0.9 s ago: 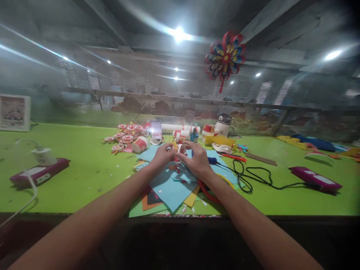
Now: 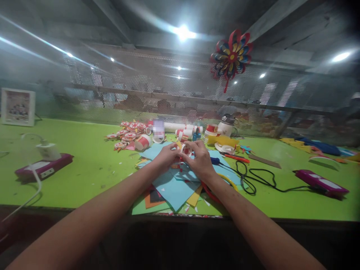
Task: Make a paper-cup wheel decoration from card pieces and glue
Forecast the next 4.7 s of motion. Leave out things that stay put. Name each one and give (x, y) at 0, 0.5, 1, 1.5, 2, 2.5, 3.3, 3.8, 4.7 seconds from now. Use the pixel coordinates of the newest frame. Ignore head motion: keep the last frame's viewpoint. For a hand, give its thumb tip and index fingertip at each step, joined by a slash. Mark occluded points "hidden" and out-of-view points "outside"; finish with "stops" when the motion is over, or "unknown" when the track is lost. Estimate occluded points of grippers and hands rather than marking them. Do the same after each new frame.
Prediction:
red and white paper-cup disc: (185, 149) (184, 151) (183, 150) (184, 150) (184, 151) (184, 150) (185, 143) (186, 143) (183, 141)
paper-cup disc with yellow strip and tassels: (180, 147) (178, 149) (178, 149) hidden hidden hidden (183, 143) (184, 141) (181, 139)
left hand: (184, 154)/(184, 148) (182, 153)/(182, 148) (181, 153)/(181, 151) (179, 152)/(182, 149) (179, 155)/(183, 150) (179, 156)/(184, 149) (183, 155)/(190, 143) (192, 148)/(193, 139) (186, 145)/(188, 133)
right hand: (181, 153)/(183, 142) (182, 157)/(180, 143) (183, 155)/(180, 141) (182, 155)/(181, 141) (183, 156)/(182, 142) (184, 155)/(183, 143) (186, 152)/(187, 139) (187, 151)/(189, 137) (191, 147)/(190, 142)

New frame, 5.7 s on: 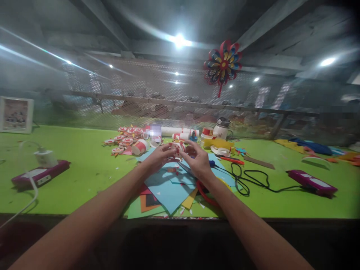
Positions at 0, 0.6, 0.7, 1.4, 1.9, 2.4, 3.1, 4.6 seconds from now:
left hand: (177, 151)/(180, 148) (180, 151)/(182, 149) (180, 151)/(182, 150) (177, 148)/(183, 154) (178, 149)/(183, 153) (179, 149)/(182, 154) (181, 149)/(180, 156) (181, 151)/(175, 151)
right hand: (181, 152)/(183, 142) (181, 155)/(182, 141) (180, 155)/(181, 141) (183, 151)/(184, 155) (183, 151)/(184, 156) (183, 152)/(184, 155) (182, 155)/(183, 156) (180, 159)/(182, 164)

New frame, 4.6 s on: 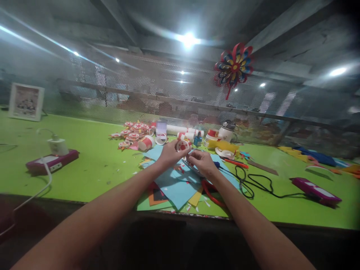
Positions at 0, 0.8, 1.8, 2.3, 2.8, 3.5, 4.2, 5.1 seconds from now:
red and white paper-cup disc: (182, 147) (186, 151) (186, 154) (182, 147) (182, 149) (181, 150) (188, 157) (189, 160)
left hand: (190, 149)/(183, 149) (192, 155)/(187, 152) (194, 156)/(186, 156) (187, 149)/(181, 153) (187, 151)/(180, 152) (188, 152)/(184, 149) (191, 156)/(188, 153) (193, 159)/(189, 157)
right hand: (188, 158)/(190, 162) (194, 149)/(195, 153) (194, 149)/(194, 153) (184, 159)/(184, 162) (185, 160)/(185, 163) (189, 153)/(188, 159) (194, 149)/(195, 153) (196, 149)/(196, 152)

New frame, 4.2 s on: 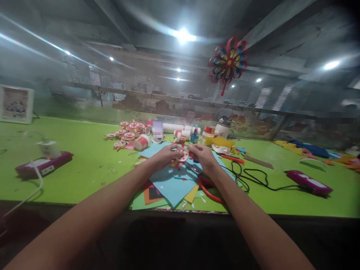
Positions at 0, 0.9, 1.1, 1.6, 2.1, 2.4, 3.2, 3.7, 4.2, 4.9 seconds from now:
red and white paper-cup disc: (183, 154) (184, 157) (184, 157) (183, 155) (184, 157) (184, 157) (183, 150) (181, 144) stops
left hand: (186, 154)/(183, 151) (188, 156)/(184, 154) (188, 156)/(184, 155) (186, 154)/(184, 152) (186, 156)/(184, 153) (187, 156)/(183, 154) (183, 148)/(182, 144) (182, 143)/(179, 140) stops
right hand: (189, 147)/(190, 150) (191, 146)/(191, 149) (192, 145)/(194, 149) (189, 147)/(191, 151) (189, 147)/(191, 151) (191, 146)/(193, 151) (193, 142)/(191, 149) (181, 156)/(178, 154) stops

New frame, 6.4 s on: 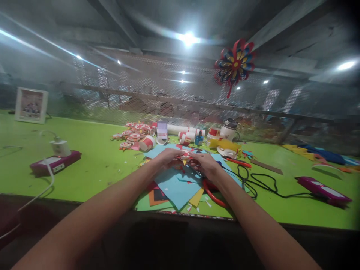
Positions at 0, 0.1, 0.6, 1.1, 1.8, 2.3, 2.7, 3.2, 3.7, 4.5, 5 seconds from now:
red and white paper-cup disc: (185, 156) (186, 156) (193, 145) (198, 151) (191, 146) (191, 147) (191, 146) stops
paper-cup disc with yellow strip and tassels: hidden hidden hidden (193, 150) (188, 146) (188, 147) (188, 146) (190, 145) stops
left hand: (187, 153)/(186, 155) (188, 153)/(188, 154) (188, 147)/(194, 144) (195, 156)/(203, 147) (191, 156)/(194, 139) (190, 157)/(194, 141) (192, 157)/(196, 141) (192, 156)/(196, 140) (192, 156)/(195, 138) (190, 149)/(193, 137) (193, 152)/(196, 138)
right hand: (187, 152)/(189, 160) (188, 152)/(190, 160) (199, 146)/(197, 149) (201, 152)/(195, 155) (195, 153)/(195, 139) (192, 154)/(190, 140) (193, 152)/(190, 139) (194, 151)/(192, 138) (194, 151)/(193, 138) (192, 149)/(193, 154) (195, 149)/(196, 155)

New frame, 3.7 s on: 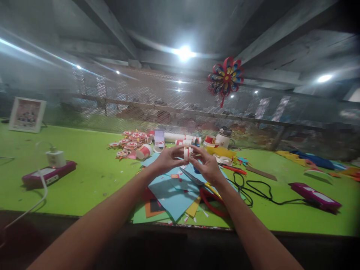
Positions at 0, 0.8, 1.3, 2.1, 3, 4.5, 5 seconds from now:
red and white paper-cup disc: (189, 154) (187, 152) (188, 153) (190, 150) (186, 158) (182, 158) (183, 159)
left hand: (188, 164)/(191, 147) (187, 158)/(189, 146) (189, 160)/(191, 147) (190, 160)/(193, 145) (180, 155)/(184, 149) (180, 156)/(182, 160) (180, 157)/(180, 161)
right hand: (190, 159)/(189, 146) (188, 158)/(189, 163) (191, 158)/(192, 164) (192, 159)/(192, 164) (193, 154)/(190, 156) (187, 157)/(189, 166) (188, 160)/(190, 166)

